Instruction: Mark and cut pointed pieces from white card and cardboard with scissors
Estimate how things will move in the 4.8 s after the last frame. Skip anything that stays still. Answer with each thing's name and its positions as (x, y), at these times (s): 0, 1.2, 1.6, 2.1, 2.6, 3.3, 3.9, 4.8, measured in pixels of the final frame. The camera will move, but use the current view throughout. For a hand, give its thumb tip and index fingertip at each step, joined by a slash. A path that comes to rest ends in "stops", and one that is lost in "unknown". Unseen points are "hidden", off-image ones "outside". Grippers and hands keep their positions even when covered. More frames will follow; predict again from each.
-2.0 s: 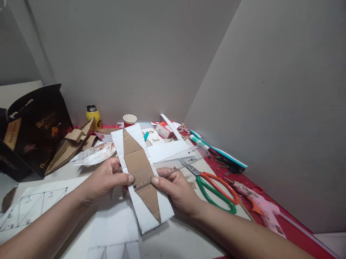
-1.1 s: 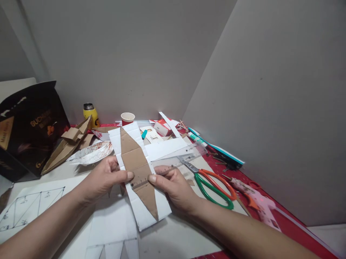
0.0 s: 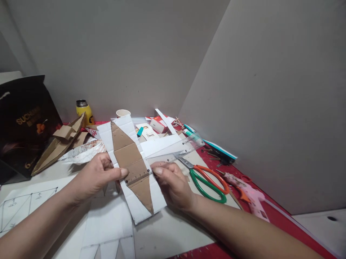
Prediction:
white card with pointed brown cardboard template: (131, 167) (132, 170) (134, 174) (134, 175) (133, 174) (127, 170) (128, 170) (138, 182)
clear plastic ruler: (164, 158) (166, 162) (167, 167) (168, 168) (167, 167) (183, 149) (191, 134) (164, 157)
left hand: (131, 172)/(136, 163) (131, 177)/(134, 168) (133, 175)/(136, 171) (130, 166)/(126, 175) (129, 162)/(124, 173) (123, 156)/(130, 158) (125, 158)/(129, 158) (139, 169)/(142, 160)
right hand: (152, 168)/(153, 180) (151, 170)/(151, 180) (148, 169)/(156, 183) (147, 170)/(157, 183) (147, 169)/(153, 182) (165, 150)/(157, 154) (168, 139)/(164, 144) (145, 166)/(148, 169)

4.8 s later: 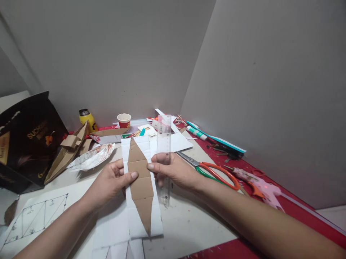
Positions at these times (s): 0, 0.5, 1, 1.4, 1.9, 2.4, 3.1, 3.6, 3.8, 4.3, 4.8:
white card with pointed brown cardboard template: (141, 185) (143, 183) (139, 175) (138, 171) (137, 173) (135, 173) (139, 178) (147, 190) (150, 192) (161, 191) (159, 219)
clear plastic ruler: (164, 158) (166, 156) (169, 154) (176, 145) (183, 140) (163, 164) (169, 143) (170, 166) (168, 165) (171, 164) (164, 179)
white card sheet with zigzag pointed cuts: (115, 232) (115, 232) (115, 232) (115, 232) (115, 232) (115, 232) (115, 232) (115, 232) (115, 232) (113, 213) (91, 221)
left hand: (140, 172)/(144, 163) (138, 173)/(144, 164) (136, 172)/(138, 156) (135, 168)/(136, 154) (134, 167)/(136, 154) (132, 165)/(134, 151) (135, 170)/(139, 157) (147, 183)/(151, 166) (150, 184)/(152, 173) (139, 216)/(141, 197) (154, 248)/(156, 214)
right hand: (146, 168)/(150, 171) (148, 166)/(152, 169) (158, 142)/(161, 146) (172, 134)/(166, 146) (169, 140)/(164, 146) (172, 161)/(155, 139) (165, 145)/(159, 133) (150, 157)/(154, 146) (151, 162)/(151, 148) (158, 164)/(152, 149) (152, 185)/(142, 163)

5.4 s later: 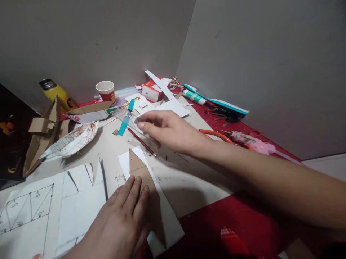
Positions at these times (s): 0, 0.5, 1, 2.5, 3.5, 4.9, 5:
white card with pointed brown cardboard template: (150, 198) (149, 195) (150, 196) (147, 197) (125, 208) (119, 212) (120, 213)
clear plastic ruler: (154, 140) (175, 176) (166, 179) (177, 182) stops
left hand: (144, 216)/(147, 188) (139, 214)/(148, 189) (153, 223)/(148, 188) (156, 229)/(149, 189) (132, 178)/(138, 175) (126, 182)/(128, 194) (127, 183)/(129, 193)
right hand: (137, 126)/(136, 130) (156, 160)/(156, 156) (146, 165)/(149, 157) (135, 158)/(128, 149) (116, 172)/(121, 159) (110, 166)/(114, 166) (111, 167)/(114, 168)

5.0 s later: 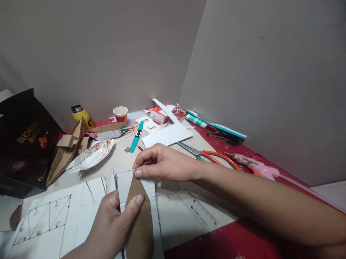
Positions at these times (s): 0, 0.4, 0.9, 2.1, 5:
white card with pointed brown cardboard template: (140, 218) (136, 206) (165, 130) (89, 166) (35, 160)
scissors with green and orange handles: (208, 157) (208, 157) (208, 157) (208, 157) (152, 195)
left hand: (145, 192)/(145, 204) (142, 191)/(144, 204) (119, 168)/(124, 163) (110, 167)/(116, 171) (91, 166)/(89, 186)
right hand: (135, 176)/(136, 178) (140, 161)/(142, 162) (200, 99)/(203, 101) (142, 177)/(143, 179) (165, 207)/(156, 205)

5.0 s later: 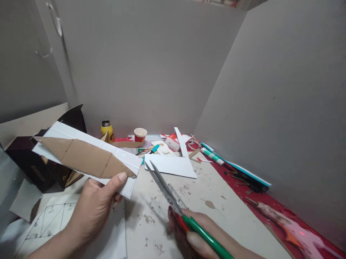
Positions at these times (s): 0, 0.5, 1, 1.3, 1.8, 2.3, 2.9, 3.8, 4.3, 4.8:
white card with pointed brown cardboard template: (88, 157) (100, 164) (101, 167) (101, 167) (101, 166) (101, 167) (101, 168) (105, 168) (108, 171) (111, 175)
scissors with green and orange handles: (181, 213) (171, 224) (169, 227) (171, 230) (170, 230) (172, 231) (171, 233) stops
left hand: (124, 173)/(118, 191) (135, 181)/(132, 195) (138, 185)/(129, 206) (139, 187)/(128, 207) (140, 187)/(133, 203) (140, 186)/(136, 202) (141, 188)/(136, 203) (140, 189)/(134, 199) (145, 192)/(140, 201) (149, 196)/(146, 213)
right hand: (188, 234)/(172, 234) outside/(172, 249) outside/(171, 248) outside/(172, 249) (178, 253)/(175, 253) (181, 256)/(176, 251) (179, 256)/(180, 254) (178, 252)/(185, 253) (174, 254)/(174, 255) (176, 252)/(173, 254)

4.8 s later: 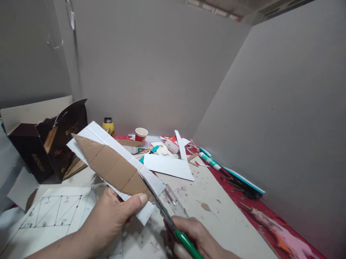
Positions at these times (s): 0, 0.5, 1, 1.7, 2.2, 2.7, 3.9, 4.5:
white card with pointed brown cardboard template: (114, 168) (115, 168) (120, 174) (120, 174) (121, 175) (122, 177) (114, 175) (123, 167)
scissors with green and orange handles: (174, 227) (174, 228) (174, 228) (174, 232) (173, 232) (173, 233) hidden (195, 201)
left hand: (152, 191)/(147, 207) (151, 192)/(151, 198) (155, 196)/(159, 183) (159, 199)/(159, 207) (158, 201)/(162, 194) (159, 205)/(160, 210) (156, 200)/(153, 193) (141, 178)/(137, 176)
right hand: (174, 247)/(169, 250) (174, 244)/(180, 247) (173, 251)/(170, 253) (172, 253)/(167, 252) unknown

